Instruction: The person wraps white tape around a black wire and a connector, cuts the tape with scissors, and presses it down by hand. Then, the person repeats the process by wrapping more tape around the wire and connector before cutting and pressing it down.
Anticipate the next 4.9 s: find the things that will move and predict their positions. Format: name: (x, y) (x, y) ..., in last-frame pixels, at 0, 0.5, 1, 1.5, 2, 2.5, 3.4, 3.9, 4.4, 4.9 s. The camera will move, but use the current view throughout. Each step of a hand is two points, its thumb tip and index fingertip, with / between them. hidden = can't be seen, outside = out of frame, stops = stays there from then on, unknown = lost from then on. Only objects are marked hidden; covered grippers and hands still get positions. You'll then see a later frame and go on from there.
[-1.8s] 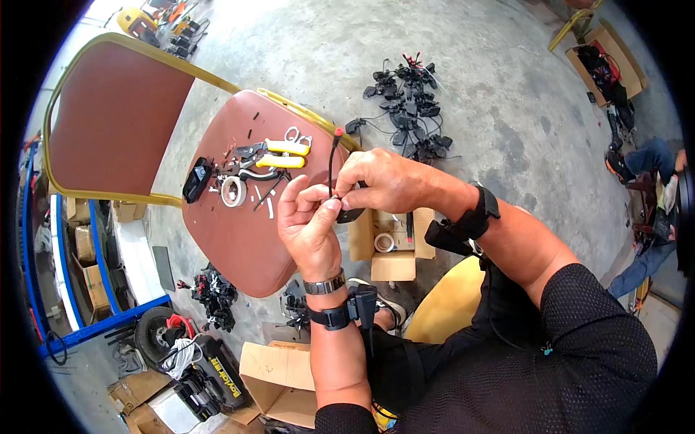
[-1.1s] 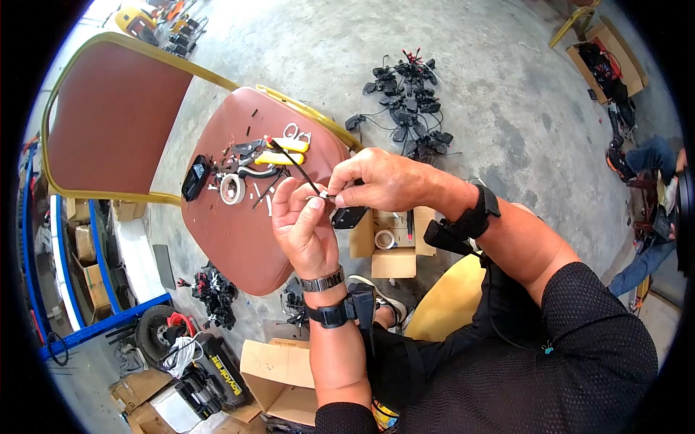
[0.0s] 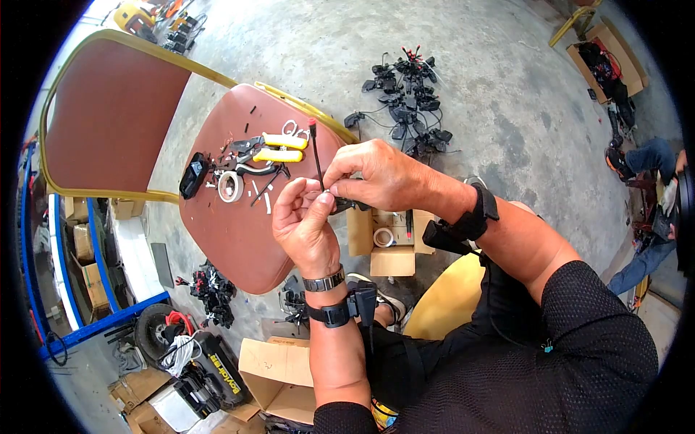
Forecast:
black switch unit with cable and red connector: (325, 190) (334, 187) (334, 188) (339, 191) (328, 185) (330, 188) (321, 191) (318, 190) (323, 192) (326, 184)
left hand: (323, 196)/(300, 177) (336, 190)/(327, 172) (332, 189)/(329, 184) (329, 189)/(324, 184) (324, 189)/(315, 180) (324, 189)/(315, 176) (313, 195)/(311, 186) (310, 193)/(308, 184) (312, 192)/(311, 185) (319, 189)/(317, 180)
right hand: (338, 190)/(333, 185) (345, 182)/(348, 179) (343, 180)/(346, 178) (349, 181)/(350, 178) (341, 186)/(336, 189) (342, 186)/(337, 189) (341, 186)/(336, 183) (339, 189)/(335, 187) (338, 194)/(339, 189) (336, 194)/(341, 188)

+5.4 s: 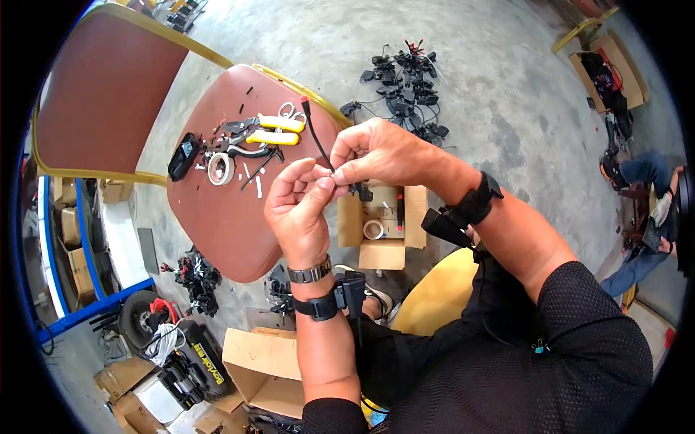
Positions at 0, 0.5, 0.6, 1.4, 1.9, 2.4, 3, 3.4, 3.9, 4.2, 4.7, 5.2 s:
black switch unit with cable and red connector: (333, 171) (335, 176) (334, 173) (336, 177) (333, 175) (320, 175) (320, 174) (303, 165) (287, 144) (286, 142) (298, 142) (299, 144)
left hand: (324, 179)/(310, 158) (330, 180)/(313, 160) (331, 179)/(312, 158) (325, 179)/(314, 163) (329, 180)/(320, 162) (308, 176)/(287, 151) (301, 175)/(271, 159) (294, 168)/(270, 158) (280, 150)/(259, 139) (279, 147)/(259, 132) (292, 148)/(273, 128) (291, 147)/(285, 136)
right hand: (339, 178)/(338, 174) (340, 184)/(342, 181) (338, 178)/(341, 177) (339, 177)/(337, 178) (335, 179)/(330, 178) (344, 180)/(333, 168) (331, 187)/(332, 177) (318, 174)/(320, 162) (303, 140)/(303, 135) (299, 138)/(297, 136) (303, 134)/(296, 132) (306, 133)/(302, 133)

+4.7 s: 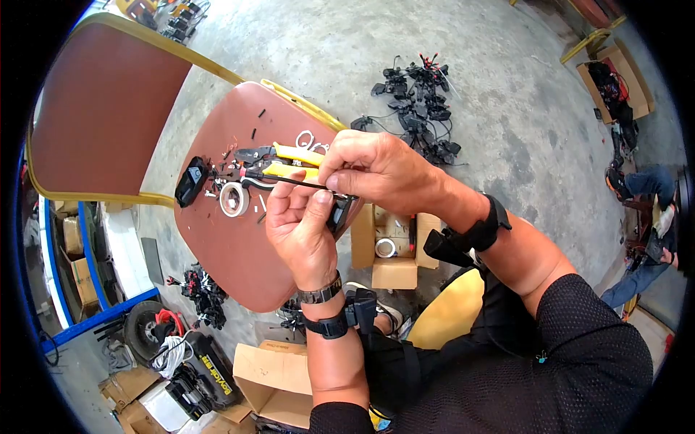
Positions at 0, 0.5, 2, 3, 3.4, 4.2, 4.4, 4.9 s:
black switch unit with cable and red connector: (327, 189) (328, 190) (317, 190) (317, 191) (321, 192) (324, 228) (322, 229) (332, 229)
left hand: (319, 194)/(297, 169) (319, 192)/(311, 179) (312, 196)/(292, 177) (316, 195)/(293, 178) (321, 194)/(299, 180) (329, 223)/(309, 206) stops
right hand: (334, 183)/(326, 179) (336, 180)/(331, 178) (332, 187)/(331, 180) (332, 187)/(328, 180) (338, 189)/(338, 189) (339, 229)/(320, 222) (342, 238)/(325, 236) (346, 229)/(332, 223)

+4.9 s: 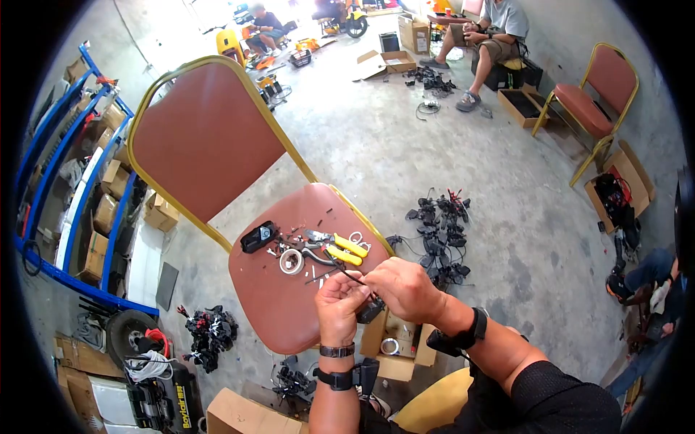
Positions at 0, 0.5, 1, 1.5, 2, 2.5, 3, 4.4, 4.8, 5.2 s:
left hand: (365, 287)/(357, 273) (372, 287)/(370, 280) (365, 288)/(361, 274) stops

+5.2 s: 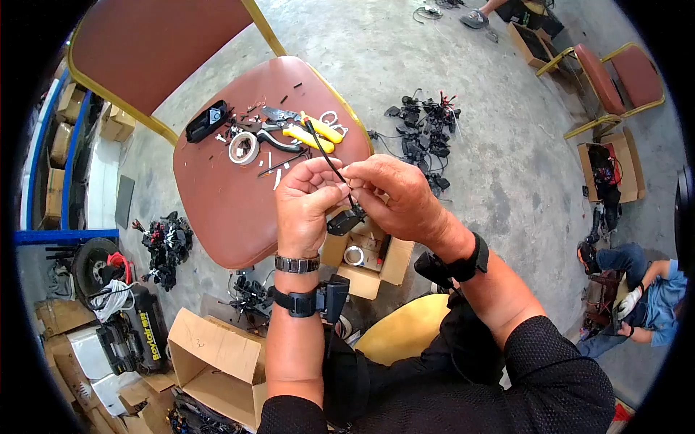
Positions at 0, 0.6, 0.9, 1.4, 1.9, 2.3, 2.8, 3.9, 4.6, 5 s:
left hand: (340, 185)/(338, 164) (354, 190)/(347, 164) (336, 186)/(331, 160) (345, 191)/(339, 161) (356, 191)/(351, 165) (337, 188)/(335, 162) (351, 191)/(345, 166) (350, 193)/(348, 169) (354, 187)/(351, 169) (338, 180)/(332, 164)
right hand: (358, 189)/(351, 172) (367, 180)/(356, 167) (366, 183)/(354, 160) (363, 187)/(356, 172) (368, 185)/(355, 171) (358, 189)/(347, 166) (363, 186)/(356, 168) (365, 189)/(352, 172) (365, 179)/(357, 169) (366, 177)/(358, 150)

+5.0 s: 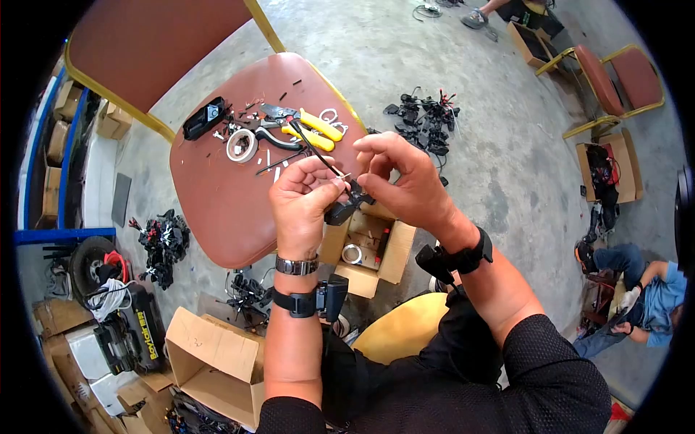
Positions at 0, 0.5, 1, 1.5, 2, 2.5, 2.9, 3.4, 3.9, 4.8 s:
black switch unit with cable and red connector: (343, 181) (352, 182) (357, 185) (342, 185) (352, 186) (342, 181) (349, 187) (360, 188) (347, 190) (356, 180)
left hand: (339, 179)/(332, 162) (345, 183)/(341, 164) (352, 189)/(347, 167) (340, 185)/(331, 157) (349, 189)/(339, 158) (341, 185)/(329, 157) (345, 190)/(338, 158) (359, 193)/(345, 157) (343, 191)/(333, 160) (352, 186)/(335, 157)
right hand: (367, 176)/(360, 149) (364, 178)/(358, 164) (365, 187)/(355, 172) (357, 188)/(344, 173) (366, 186)/(354, 169) (364, 179)/(358, 156) (363, 181)/(357, 171) (366, 187)/(357, 168) (359, 188)/(348, 176) (364, 180)/(365, 156)

